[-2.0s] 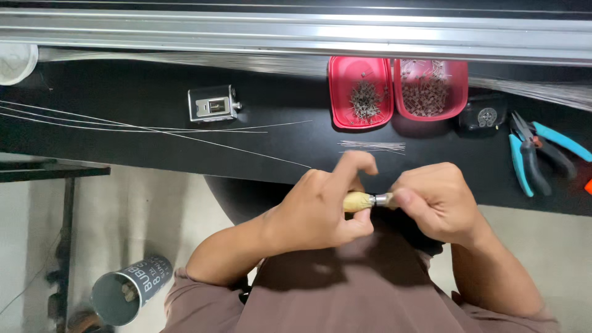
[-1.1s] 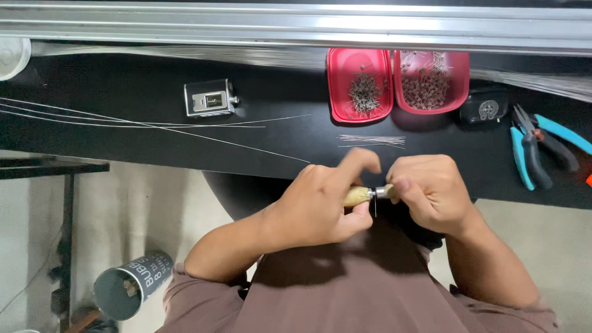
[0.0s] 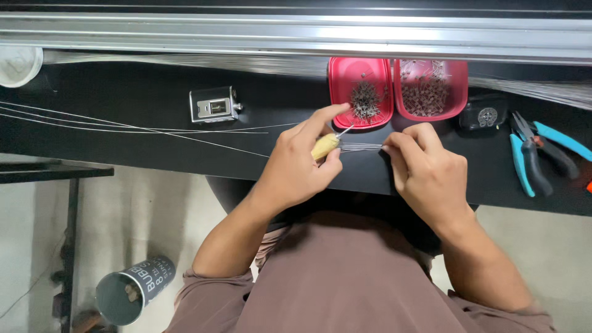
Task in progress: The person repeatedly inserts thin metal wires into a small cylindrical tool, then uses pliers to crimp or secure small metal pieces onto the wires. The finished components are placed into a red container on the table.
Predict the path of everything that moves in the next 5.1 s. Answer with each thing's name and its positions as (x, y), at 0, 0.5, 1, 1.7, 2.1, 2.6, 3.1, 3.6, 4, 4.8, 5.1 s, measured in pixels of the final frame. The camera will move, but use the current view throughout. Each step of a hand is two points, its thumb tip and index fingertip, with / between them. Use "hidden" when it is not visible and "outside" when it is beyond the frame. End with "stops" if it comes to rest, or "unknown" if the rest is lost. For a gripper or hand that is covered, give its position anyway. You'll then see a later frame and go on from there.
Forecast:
yellow-handled pin tool: (326, 145) (347, 190) (347, 194) (349, 195) (343, 197) (354, 203) (354, 198) (354, 198) (344, 184) (336, 175) (349, 191)
wooden winding tool with metal collar: (404, 185) (418, 186) (403, 185) (407, 168) (391, 193) (388, 197) (385, 195) (387, 191) (423, 163) (415, 175) (412, 179)
short thin metal wire: hidden (406, 162) (372, 169) (358, 156) (363, 172) (368, 192) (373, 212) hidden hidden hidden hidden
left hand: (335, 153)/(349, 111) (355, 202)/(360, 183) (361, 205)/(356, 184) (357, 205)/(358, 189) (354, 206)/(354, 193) (359, 208)/(371, 197) (358, 213)/(368, 173) (357, 204)/(363, 194) (347, 193)/(352, 166) (344, 187)/(346, 166) (359, 206)/(361, 182)
right hand: (392, 142)/(390, 143) (382, 181)/(381, 184) (367, 187)/(367, 190) (394, 176)/(388, 147) (399, 196)/(388, 191) (411, 182)/(373, 187) (391, 179)/(389, 202) (381, 201)/(386, 187) (420, 175)/(421, 157) (407, 145)/(400, 147) (380, 174)/(378, 175)

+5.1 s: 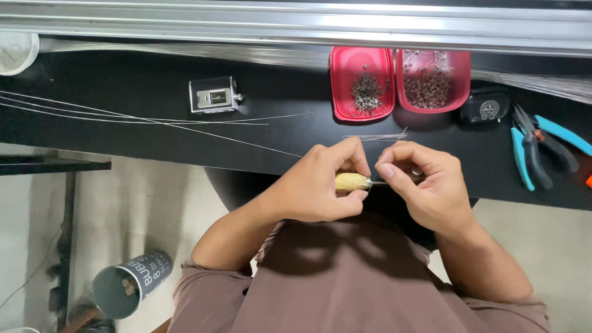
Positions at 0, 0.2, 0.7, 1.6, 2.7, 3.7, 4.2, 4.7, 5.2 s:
yellow-handled pin tool: (352, 182) (354, 185) (351, 189) (357, 190) (356, 183) (330, 153) (350, 181) (362, 194) (347, 182)
wooden winding tool with metal collar: (415, 171) (413, 175) (401, 165) (390, 185) (389, 177) (404, 175) (412, 173) (406, 175) (400, 177)
short thin metal wire: (392, 151) (385, 156) (382, 175) (377, 213) (372, 173) hidden hidden hidden hidden
short thin metal wire: hidden hidden hidden hidden hidden hidden (391, 147) (373, 154) (366, 188)
left hand: (361, 197)/(364, 173) (365, 197)/(365, 175) (359, 198)/(363, 182) (363, 197)/(377, 178) (359, 192)/(363, 180) (342, 163)/(339, 143) (361, 195)/(364, 172) (366, 195)/(380, 185) (352, 193)/(359, 181)
right hand: (383, 166)/(381, 167) (380, 171)/(380, 174) (399, 173)/(389, 155) (403, 167)/(396, 199) (388, 182)/(389, 171) (394, 133)/(393, 134) (381, 168)/(380, 171) (375, 171)/(373, 180) (399, 183)/(405, 178)

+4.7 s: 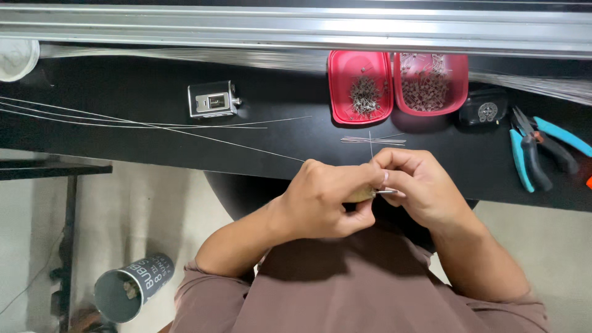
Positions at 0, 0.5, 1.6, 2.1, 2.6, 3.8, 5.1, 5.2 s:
yellow-handled pin tool: (360, 195) (345, 183) (340, 187) (347, 187) (356, 184) (348, 177) (325, 135) (324, 131)
wooden winding tool with metal collar: (404, 176) (398, 178) (372, 181) (382, 182) (384, 179) (398, 170) hidden hidden
short thin metal wire: (371, 155) (364, 189) (361, 204) (365, 172) (374, 191) (374, 186) hidden hidden
left hand: (363, 196)/(378, 186) (350, 194)/(357, 183) (343, 198)/(346, 164) (354, 197)/(365, 184) (355, 187)/(356, 178) (363, 190)/(364, 176) (331, 139)/(351, 117) (333, 135)/(354, 98)
right hand: (373, 173)/(371, 181) (396, 184)/(403, 179) (380, 172)/(392, 198) (396, 164)/(375, 181) (391, 168)/(398, 193) (400, 185)/(404, 159) (384, 147)/(386, 127) (389, 138)/(389, 137)

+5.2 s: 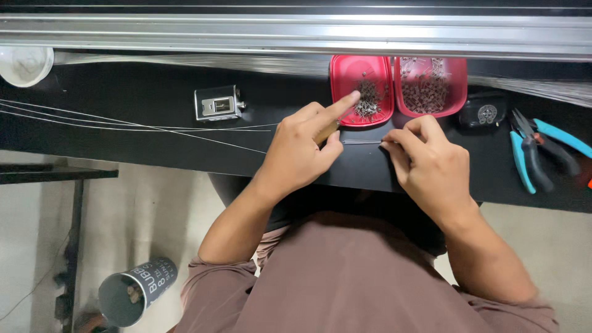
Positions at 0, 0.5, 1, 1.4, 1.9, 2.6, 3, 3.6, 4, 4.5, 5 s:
yellow-handled pin tool: (327, 132) (346, 178) (349, 179) (353, 187) (355, 189) (342, 188) (356, 199) (360, 189) (357, 189) (360, 185) (332, 135)
wooden winding tool with metal collar: hidden (436, 171) (424, 175) (415, 179) (408, 180) (407, 186) (389, 198) (390, 183) (391, 183) (389, 179) (401, 176)
short thin metal wire: hidden (423, 150) (381, 140) (393, 152) (380, 152) (374, 194) (371, 221) hidden hidden hidden hidden
short thin metal wire: hidden hidden (360, 136) (363, 150) stops
left hand: (335, 136)/(356, 100) (353, 190)/(356, 172) (357, 191)/(356, 174) (363, 200)/(362, 181) (366, 200)/(365, 180) (351, 199)/(357, 185) (364, 208)/(369, 199) (364, 195)/(376, 181) (364, 196)/(370, 184) (361, 189)/(361, 179) (341, 141)/(357, 120)
right hand: (391, 140)/(390, 139) (415, 156)/(411, 159) (394, 139)/(392, 139) (386, 170)/(383, 174) (376, 170)/(374, 172) (399, 186)/(397, 182) (393, 184)/(377, 173) (403, 167)/(390, 192) (386, 192)/(386, 165) (400, 166)/(397, 194) (379, 155)/(384, 133)

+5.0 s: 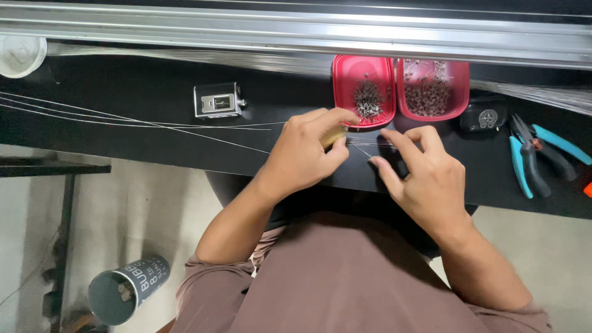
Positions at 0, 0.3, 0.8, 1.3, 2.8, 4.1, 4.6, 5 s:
yellow-handled pin tool: (333, 135) (328, 149) (354, 189) (360, 193) (358, 189) (348, 168) (331, 136) (325, 156)
wooden winding tool with metal collar: (401, 178) (408, 177) (420, 174) (412, 174) (389, 188) (426, 156) (422, 165) (420, 172)
short thin metal wire: hidden hidden (395, 159) (384, 159) (374, 199) (367, 170) hidden hidden
left hand: (342, 142)/(359, 121) (338, 160)/(342, 131) (362, 203)/(367, 181) (374, 203)/(373, 184) (364, 203)/(374, 169) (355, 181)/(363, 152) (342, 146)/(353, 100) (339, 169)/(340, 148)
right hand: (379, 157)/(384, 135) (387, 141)/(387, 139) (396, 160)/(390, 166) (384, 165)/(382, 172) (394, 173)/(395, 200) (421, 162)/(423, 150) (387, 142)/(389, 143) (407, 138)/(404, 138)

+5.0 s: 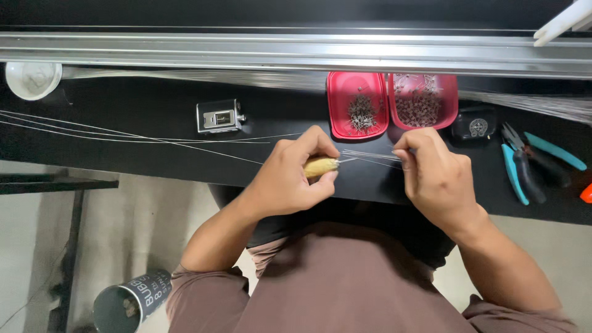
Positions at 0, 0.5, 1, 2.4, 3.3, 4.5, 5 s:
yellow-handled pin tool: (321, 166) (347, 199) (358, 211) (360, 202) (359, 199) (347, 194) (354, 202)
wooden winding tool with metal collar: (413, 180) (410, 189) hidden (389, 198) (388, 196) (428, 191) (407, 193)
short thin metal wire: hidden (385, 170) (367, 178) (379, 216) (378, 205) hidden hidden
short thin metal wire: hidden hidden hidden hidden hidden (412, 170) (377, 171)
left hand: (335, 179)/(335, 159) (355, 213)/(357, 192) (362, 213)/(375, 206) (366, 211)/(378, 187) (361, 205)/(359, 195) (357, 209)/(361, 189) (365, 213)/(363, 194)
right hand: (399, 148)/(397, 148) (379, 187)/(378, 190) (374, 189)/(373, 199) (397, 182)/(388, 204) (398, 183)/(395, 209) (401, 181)/(399, 183) (374, 188)/(374, 190)

